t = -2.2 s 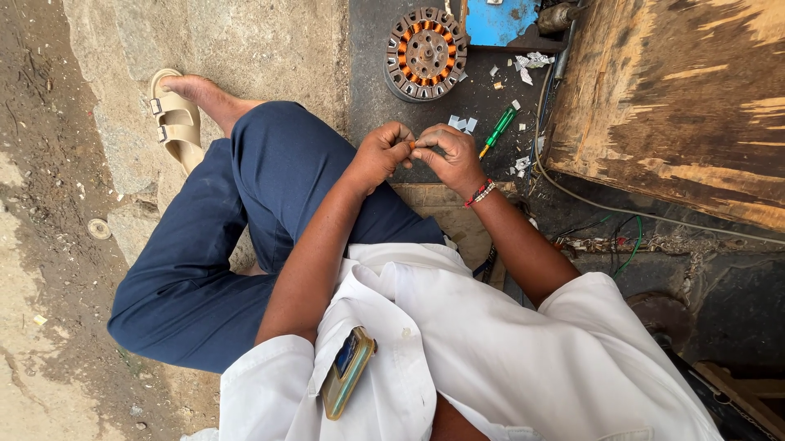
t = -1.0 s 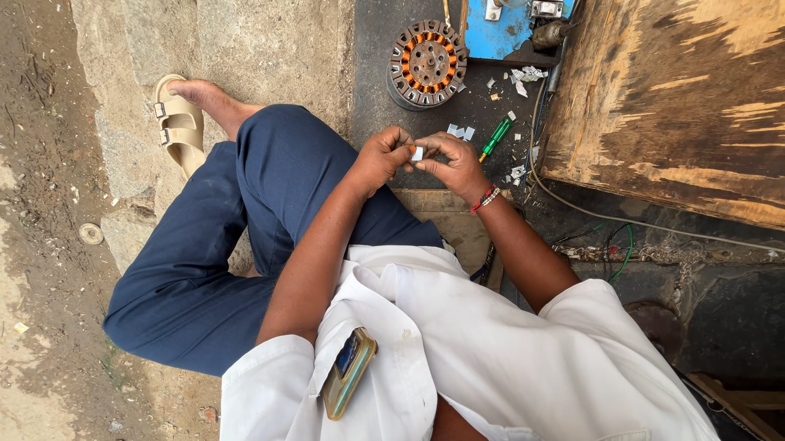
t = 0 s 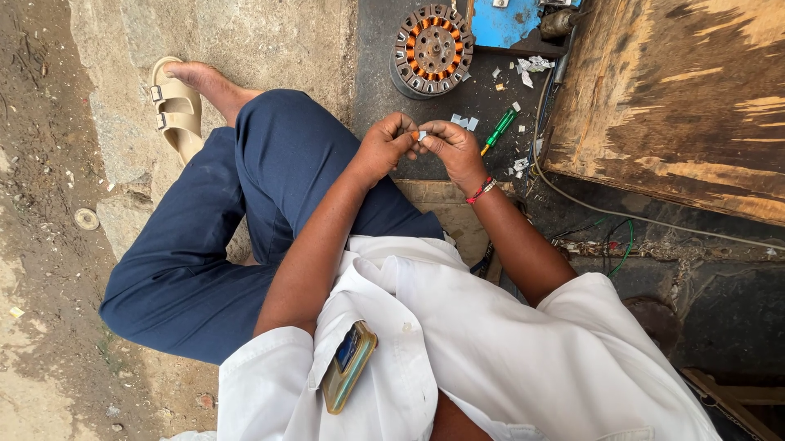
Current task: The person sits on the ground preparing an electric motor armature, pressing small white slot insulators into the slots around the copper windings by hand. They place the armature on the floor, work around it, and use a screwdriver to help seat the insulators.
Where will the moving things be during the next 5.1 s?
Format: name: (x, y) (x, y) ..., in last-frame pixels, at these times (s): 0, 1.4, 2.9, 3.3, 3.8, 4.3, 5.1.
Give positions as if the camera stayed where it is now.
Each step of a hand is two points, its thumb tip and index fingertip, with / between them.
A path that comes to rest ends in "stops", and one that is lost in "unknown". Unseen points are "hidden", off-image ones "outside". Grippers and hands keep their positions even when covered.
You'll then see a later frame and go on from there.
small white slot insulator: (422, 135) (426, 128) (425, 128) (424, 127) (422, 127) (424, 126) (472, 79)
left hand: (416, 132)/(415, 135) (423, 132)/(420, 130) (419, 123)/(420, 125) (418, 125)/(416, 125) (420, 132)/(417, 128) (423, 132)/(419, 126) (421, 126)/(420, 117)
right hand: (426, 138)/(420, 131) (432, 129)/(428, 124) (426, 135)/(426, 127) (423, 136)/(420, 123) (430, 126)/(424, 122) (430, 128)/(426, 123) (474, 81)/(474, 76)

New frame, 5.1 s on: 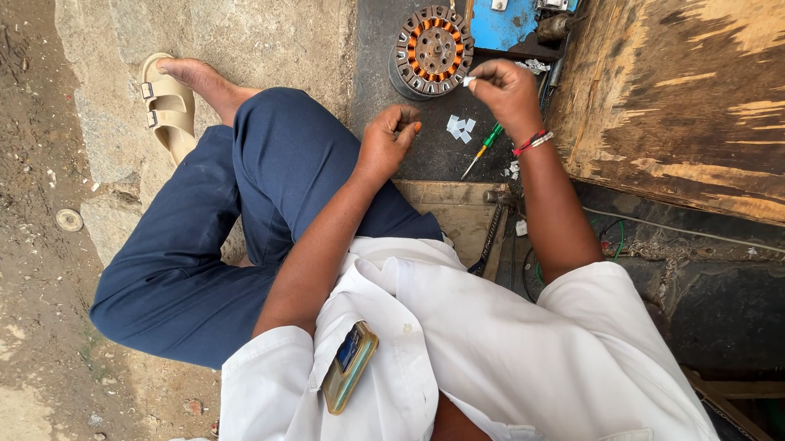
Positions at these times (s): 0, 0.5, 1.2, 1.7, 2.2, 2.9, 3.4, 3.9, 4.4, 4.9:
small white slot insulator: (469, 81) (473, 62) (472, 62) (470, 62) (469, 63) (468, 64) hidden hidden hidden hidden
left hand: (418, 127)/(417, 118) (418, 122)/(415, 116) (418, 121)/(415, 116) (418, 122)/(415, 116) (417, 121)/(415, 116) (415, 121)/(414, 117) (413, 122)/(411, 117) (412, 121)/(410, 118) (409, 114)/(408, 109) (395, 76)/(384, 53)
right hand: (471, 83)/(470, 79) (479, 61)/(476, 54) (480, 63)/(477, 55) (476, 64)/(475, 55) (471, 69)/(475, 57) (467, 75)/(472, 56) (461, 89)/(469, 54) (461, 87)/(467, 55) (465, 79)/(480, 38) (473, 50)/(464, 52)

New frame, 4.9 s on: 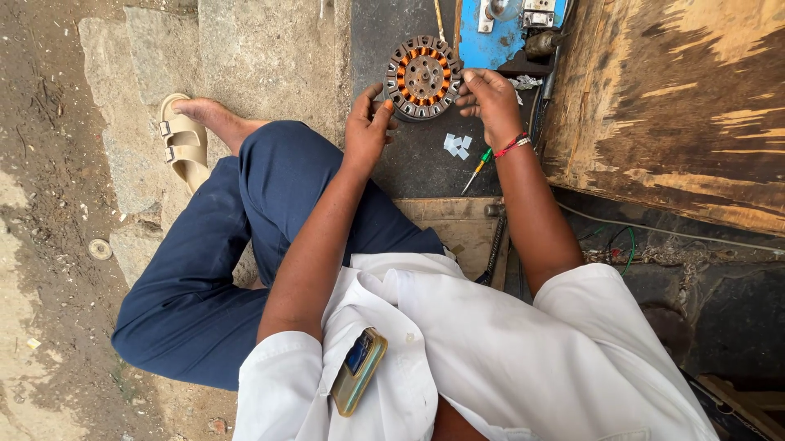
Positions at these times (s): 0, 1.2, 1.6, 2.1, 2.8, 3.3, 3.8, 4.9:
green-handled screwdriver: (486, 157) (486, 157) (486, 157) (485, 156) (511, 87) (509, 76) (492, 77) (485, 169)
left hand: (392, 100)/(381, 79) (391, 110)/(388, 97) (389, 109)/(386, 96) (381, 113)/(380, 100) (379, 115)/(377, 103) (380, 118)/(373, 101) (382, 116)/(375, 101) (386, 112)/(380, 96)
right hand: (466, 70)/(458, 72) (447, 80)/(453, 74) (452, 76)/(454, 72) (477, 138)/(502, 128) (513, 85)/(535, 61) (501, 78)/(516, 50) (477, 87)/(485, 50) (459, 109)/(466, 85)

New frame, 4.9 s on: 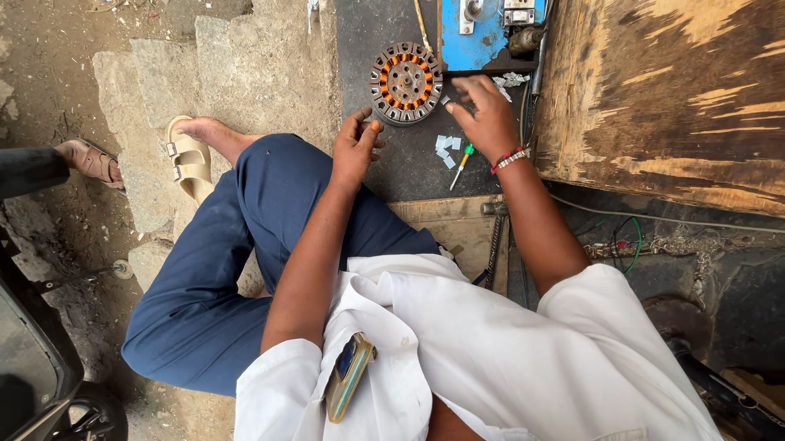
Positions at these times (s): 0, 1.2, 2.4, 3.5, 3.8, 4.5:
left hand: (379, 119)/(372, 104) (384, 118)/(378, 103) (386, 121)/(375, 100) (393, 129)/(372, 95) (391, 122)/(371, 89) (375, 126)/(364, 102)
right hand: (450, 111)/(456, 86) (445, 92)/(445, 83) (439, 103)/(442, 79) (437, 107)/(440, 77) (461, 89)/(464, 63) (446, 141)/(447, 127)

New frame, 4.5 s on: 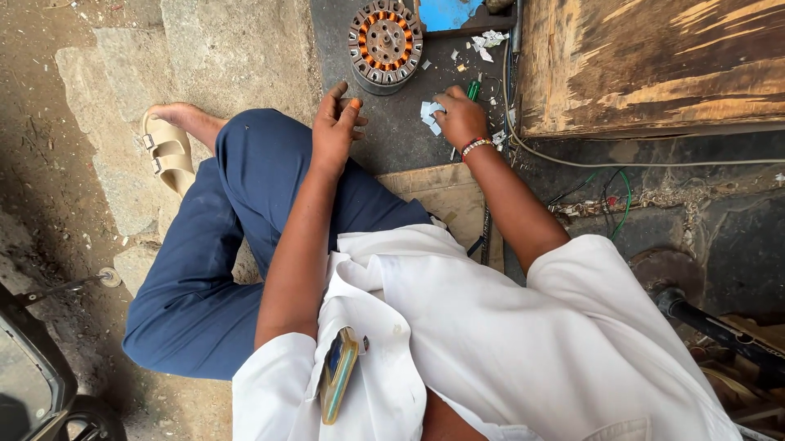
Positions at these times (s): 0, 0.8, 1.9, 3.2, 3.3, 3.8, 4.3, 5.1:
small white slot insulator: (437, 109) (400, 115) (386, 125) (370, 110) (371, 111) (381, 117) (377, 121) (383, 125)
left hand: (358, 96)/(344, 74) (392, 108)/(389, 122) (384, 116)/(379, 121) (373, 109)/(371, 116) (372, 109)/(371, 116) (379, 116)/(376, 122) stops
right hand: (431, 110)/(430, 95) (404, 118)/(409, 113) (382, 112)/(380, 119) (373, 107)/(371, 109) (373, 110)/(368, 108) (380, 114)/(376, 108) (376, 119)/(373, 111) (383, 123)/(380, 119)

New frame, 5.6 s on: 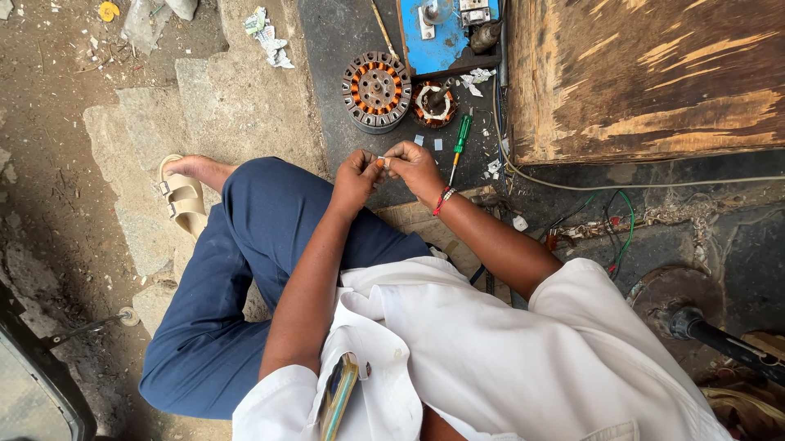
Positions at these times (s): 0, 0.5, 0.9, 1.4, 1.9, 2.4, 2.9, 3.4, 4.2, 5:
right hand: (383, 155)/(382, 154) (403, 136)/(396, 122) (419, 109)/(412, 93) (390, 147)/(383, 147) (385, 150)/(384, 153) (405, 131)/(395, 117) (401, 133)/(390, 112) (402, 133)/(395, 106) (393, 149)/(390, 155) (388, 158)/(384, 151)

